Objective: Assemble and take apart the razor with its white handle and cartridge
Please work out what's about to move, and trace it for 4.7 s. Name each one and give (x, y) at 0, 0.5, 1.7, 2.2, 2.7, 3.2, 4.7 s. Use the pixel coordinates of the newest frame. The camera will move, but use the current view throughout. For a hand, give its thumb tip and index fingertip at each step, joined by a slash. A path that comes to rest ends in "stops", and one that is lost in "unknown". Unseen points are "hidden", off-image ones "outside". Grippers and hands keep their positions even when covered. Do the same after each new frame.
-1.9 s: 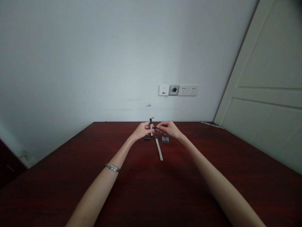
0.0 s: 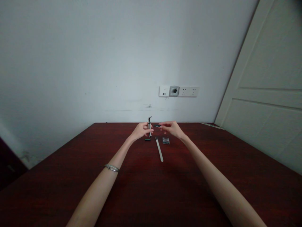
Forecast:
black and silver razor handle: (150, 128) (153, 130) (155, 135) stops
left hand: (153, 130)/(152, 128) (158, 133)/(156, 129) (159, 136)/(153, 138) (158, 136)/(153, 138) (158, 136)/(156, 138) stops

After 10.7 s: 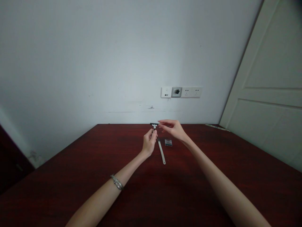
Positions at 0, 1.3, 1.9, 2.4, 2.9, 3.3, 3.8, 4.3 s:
black and silver razor handle: hidden (152, 134) (153, 148) (154, 150) stops
dark razor cartridge: (154, 124) (152, 123) (152, 140) (151, 141) stops
dark razor cartridge: hidden (148, 141) (148, 141) (148, 141) (148, 141) (147, 140) (149, 138) (156, 132)
right hand: (161, 127)/(157, 122) (150, 140)/(154, 145) (152, 153)/(155, 153) (152, 155)/(155, 153) (157, 139)/(163, 145) (165, 133)/(170, 139) (165, 133)/(168, 136) (161, 135)/(159, 132)

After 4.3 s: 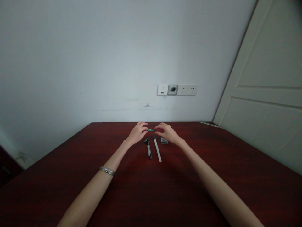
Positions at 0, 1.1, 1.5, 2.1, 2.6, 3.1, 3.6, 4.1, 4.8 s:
black and silver razor handle: (149, 150) (149, 150) (149, 150) (149, 150) (149, 150) (148, 148) (147, 149) (188, 135) (207, 143)
dark razor cartridge: (146, 141) (146, 141) (146, 141) (146, 141) (146, 141) (145, 141) (146, 141) (184, 126) (202, 136)
dark razor cartridge: (151, 131) (164, 138) (164, 139) (164, 140) (164, 141) hidden hidden hidden hidden
left hand: (147, 131)/(149, 131) (146, 133)/(146, 131) (146, 134)/(146, 132) (146, 135)/(146, 135) (144, 134)/(145, 135) (141, 131)/(142, 132) (142, 133)/(142, 134) (151, 141)/(150, 142) (162, 147)/(157, 148)
right hand: (156, 133)/(154, 130) (168, 140)/(168, 139) (167, 141)/(167, 141) (166, 140)/(166, 141) (165, 136)/(164, 137) (147, 150)/(149, 149) (147, 151)/(149, 150) (187, 138)/(191, 140) (207, 146)/(212, 148)

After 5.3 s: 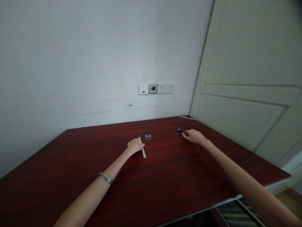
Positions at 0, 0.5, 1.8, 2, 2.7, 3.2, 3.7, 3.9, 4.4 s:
long flat white handle: (143, 148) (145, 139) (159, 133) (161, 130) (194, 133) (194, 135) stops
left hand: (143, 145)/(141, 145) (146, 137)/(144, 140) (160, 129)/(158, 134) (163, 129)/(161, 133) (148, 130)/(148, 132) (148, 132)/(147, 134) (146, 130)/(146, 134) (146, 130)/(146, 133) (147, 140)/(148, 131)
right hand: (182, 135)/(187, 138) (153, 144)/(159, 147) (160, 140)/(163, 145) (164, 138)/(167, 142) (196, 132)/(197, 138) (194, 134)/(197, 138) (193, 136)/(197, 140) (192, 137)/(198, 141) (189, 137)/(192, 140)

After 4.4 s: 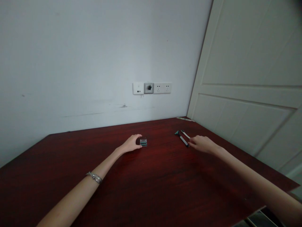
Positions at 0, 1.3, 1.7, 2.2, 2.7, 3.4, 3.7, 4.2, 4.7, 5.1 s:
clear cartridge case: (143, 143) (154, 152) (186, 131) (193, 136) stops
left hand: (141, 146)/(143, 137) (153, 160)/(153, 144) (139, 144)/(138, 138) (131, 147)/(131, 144) (127, 148)/(127, 144) (110, 148)/(109, 142) (111, 149)/(109, 142) (110, 149)/(109, 144) stops
right hand: (189, 142)/(192, 146) (158, 159)/(153, 148) (188, 135)/(184, 129) (197, 139)/(191, 134) (198, 135)/(191, 131) (145, 136)/(143, 135) (147, 138)/(145, 137) (149, 139)/(146, 137) stops

